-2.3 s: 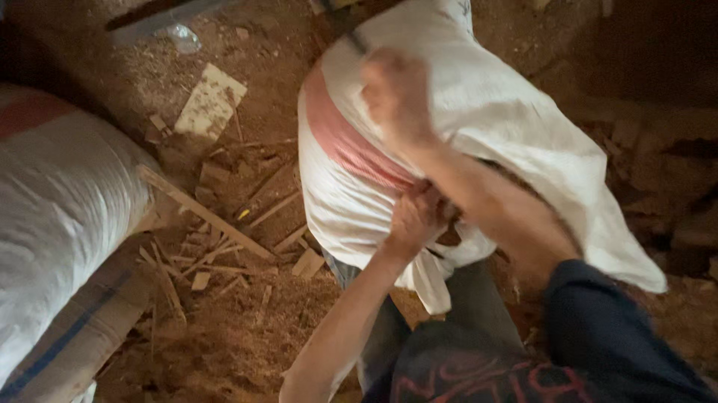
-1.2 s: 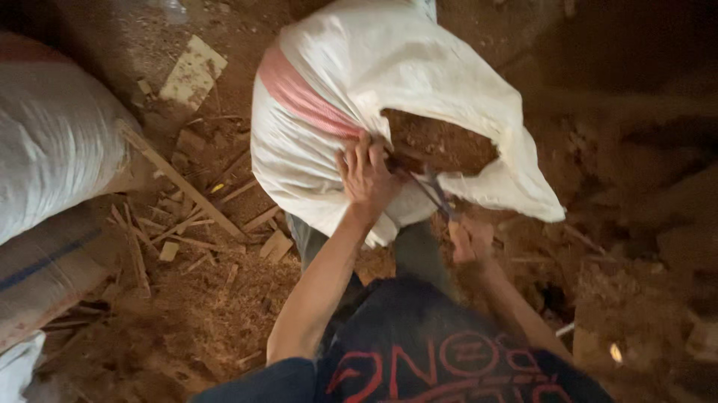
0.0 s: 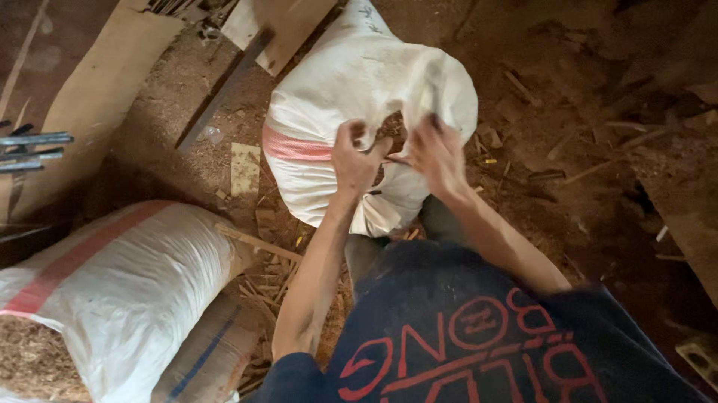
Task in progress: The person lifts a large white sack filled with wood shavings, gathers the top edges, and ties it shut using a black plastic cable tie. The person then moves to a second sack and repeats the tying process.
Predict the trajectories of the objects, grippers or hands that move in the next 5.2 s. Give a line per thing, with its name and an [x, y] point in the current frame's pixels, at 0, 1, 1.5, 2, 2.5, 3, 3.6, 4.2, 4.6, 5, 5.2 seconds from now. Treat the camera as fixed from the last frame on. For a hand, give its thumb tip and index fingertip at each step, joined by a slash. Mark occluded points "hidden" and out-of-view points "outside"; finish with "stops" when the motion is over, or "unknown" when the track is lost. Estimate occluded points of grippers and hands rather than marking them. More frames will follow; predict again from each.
white sack with red stripe: [368, 118] [368, 133] [360, 131] [355, 129] [358, 132] [358, 136] [361, 135] [360, 135] [342, 135] [335, 126] [330, 129]
black plastic tie: [433, 106] [430, 180] [409, 193] [399, 201] [415, 193] [415, 192] [431, 157] [369, 120] [332, 113] [342, 109] [346, 107]
left hand: [389, 140]/[362, 121] [373, 168]/[372, 162] [411, 168]/[338, 126] [379, 98]/[359, 89] [336, 119]/[353, 101] [366, 152]/[339, 137] [367, 167]/[368, 168] [372, 152]/[379, 158] [361, 142]/[373, 152] [361, 161]/[346, 163] [380, 190]/[322, 154]
right hand: [426, 119]/[419, 138] [425, 182]/[422, 177] [408, 199]/[405, 203] [399, 210]/[401, 227] [415, 201]/[412, 212] [420, 196]/[410, 205] [443, 158]/[439, 139] [377, 177]/[377, 157] [394, 172]/[404, 162] [363, 172]/[358, 160] [377, 151]/[380, 165]

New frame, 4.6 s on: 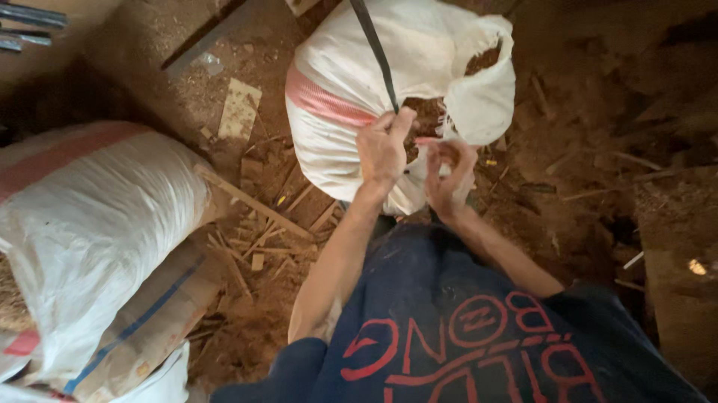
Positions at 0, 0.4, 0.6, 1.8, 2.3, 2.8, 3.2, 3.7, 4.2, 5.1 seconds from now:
white sack with red stripe: [387, 95] [379, 83] [368, 85] [386, 87] [374, 90] [359, 86] [364, 86] [365, 83] [362, 89] [374, 95]
black plastic tie: [384, 67] [389, 64] [391, 62] [442, 83] [367, 83] [357, 144] [393, 107] [355, 136] [353, 143] [384, 100]
left hand: [410, 109]/[417, 122] [402, 129]/[382, 128] [408, 164]/[353, 111] [457, 143]/[436, 101] [430, 125]/[428, 125] [434, 156]/[425, 152] [426, 150]/[429, 142] [430, 143]/[430, 146] [434, 154]/[421, 162] [391, 129]/[382, 120]
right hand: [433, 148]/[447, 140] [397, 141]/[393, 127] [414, 121]/[412, 137] [459, 139]/[468, 118] [447, 143]/[448, 124] [441, 159]/[441, 149] [437, 117]/[442, 106] [468, 158]/[464, 152] [456, 171]/[454, 167] [417, 149]/[441, 142]

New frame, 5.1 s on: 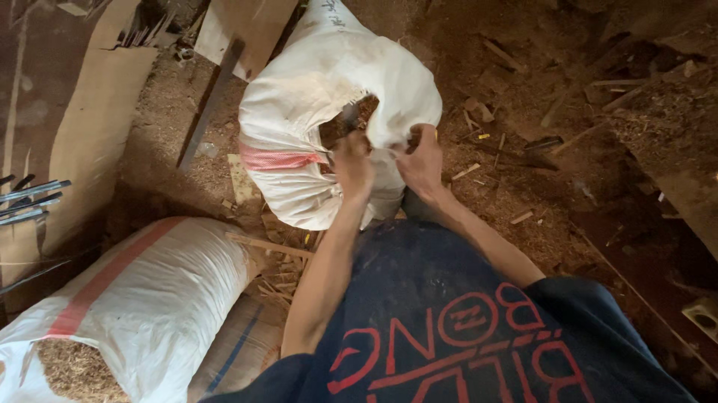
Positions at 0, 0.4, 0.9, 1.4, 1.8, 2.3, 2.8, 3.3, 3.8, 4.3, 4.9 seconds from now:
black plastic tie: [349, 118] [336, 159] [340, 161] [334, 158] [333, 159] [336, 161] [338, 166] [334, 162] [328, 160] [333, 160] [400, 139]
left hand: [364, 140]/[356, 135] [396, 142]/[393, 137] [398, 134]/[394, 144] [397, 128]/[400, 127] [401, 134]/[403, 139] [407, 138]/[400, 134] [412, 140]/[397, 131] [412, 139]/[409, 140] [407, 141]/[394, 139] [395, 122]/[401, 136] [396, 125]/[394, 133]
right hand: [394, 148]/[416, 132] [417, 149]/[411, 142] [417, 154]/[410, 132] [405, 145]/[408, 132] [408, 146]/[410, 135] [419, 153]/[416, 142] [412, 150]/[412, 143] [414, 162]/[415, 151] [411, 161]/[407, 139] [405, 149]/[407, 139] [412, 136]/[414, 133]

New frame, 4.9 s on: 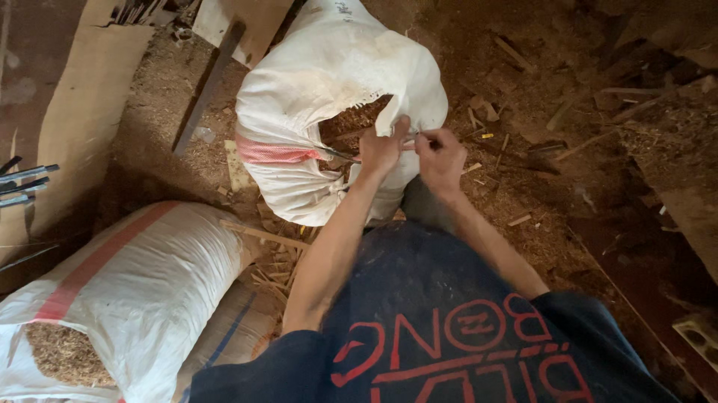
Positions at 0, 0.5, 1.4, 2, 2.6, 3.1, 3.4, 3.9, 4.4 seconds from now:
white sack with red stripe: [339, 110] [341, 104] [336, 106] [334, 100] [341, 95] [320, 95] [326, 94] [335, 82] [323, 78]
black plastic tie: [408, 138] [345, 147] [419, 129] [411, 123] [404, 110] [399, 113] [398, 119] [333, 91] [267, 62]
left hand: [405, 123]/[402, 130] [408, 113]/[408, 112] [405, 108]/[398, 118] [400, 114]/[396, 99] [368, 105]/[358, 106] [408, 114]/[402, 113] [398, 122]/[395, 117] [370, 113]/[342, 82] [355, 100]/[343, 86]
right hand: [422, 136]/[423, 133] [422, 127]/[424, 123] [421, 132]/[422, 132] [419, 123]/[421, 122] [421, 119]/[422, 121] [413, 114]/[412, 110] [407, 122]/[397, 115] [353, 107]/[351, 86] [288, 96]/[293, 93]

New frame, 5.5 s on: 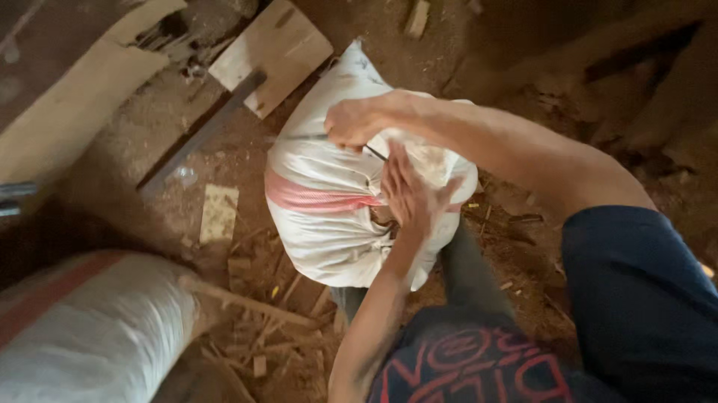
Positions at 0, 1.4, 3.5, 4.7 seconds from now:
white sack with red stripe: [365, 174] [395, 181] [368, 202] [393, 186]
black plastic tie: [365, 146] [462, 201] [463, 182] [456, 213]
left hand: [455, 173]/[396, 146] [363, 73]/[374, 108] [376, 145]/[386, 171] [423, 217]/[433, 199]
right hand: [343, 140]/[348, 148] [475, 217]/[463, 229] [458, 195]/[460, 208] [447, 221]/[440, 220]

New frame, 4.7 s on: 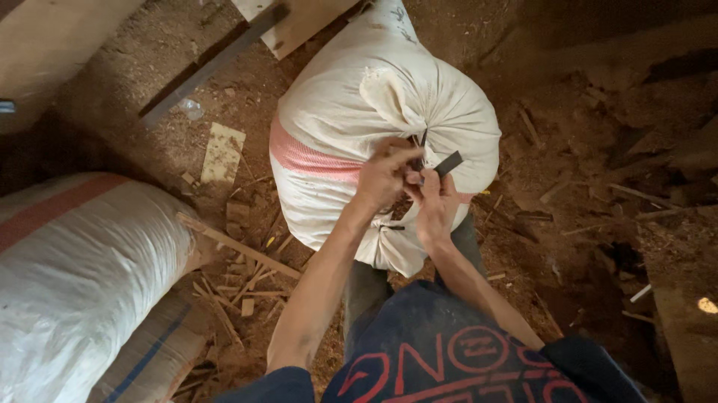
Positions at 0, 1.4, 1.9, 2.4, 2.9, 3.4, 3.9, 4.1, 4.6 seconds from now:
white sack with red stripe: [381, 134] [368, 127] [376, 130] [377, 129] [385, 129] [391, 127] [389, 119] [389, 117] [386, 130]
black plastic tie: [440, 168] [415, 136] [410, 135] [411, 136] [414, 140] [421, 133] [416, 128] [413, 122] [426, 124]
left hand: [408, 170]/[419, 151] [403, 141]/[400, 149] [409, 143]/[409, 149] [414, 143]/[413, 145] [409, 140]/[403, 144] [419, 136]/[403, 138] [410, 137]/[410, 143] [411, 139]/[415, 150] [398, 103]/[386, 115]
right hand: [430, 174]/[424, 174] [427, 142]/[434, 139] [419, 147]/[419, 137] [421, 144]/[422, 137] [420, 147]/[423, 143] [421, 143]/[430, 140] [429, 138]/[430, 130] [423, 151]/[418, 128] [439, 117]/[431, 125]

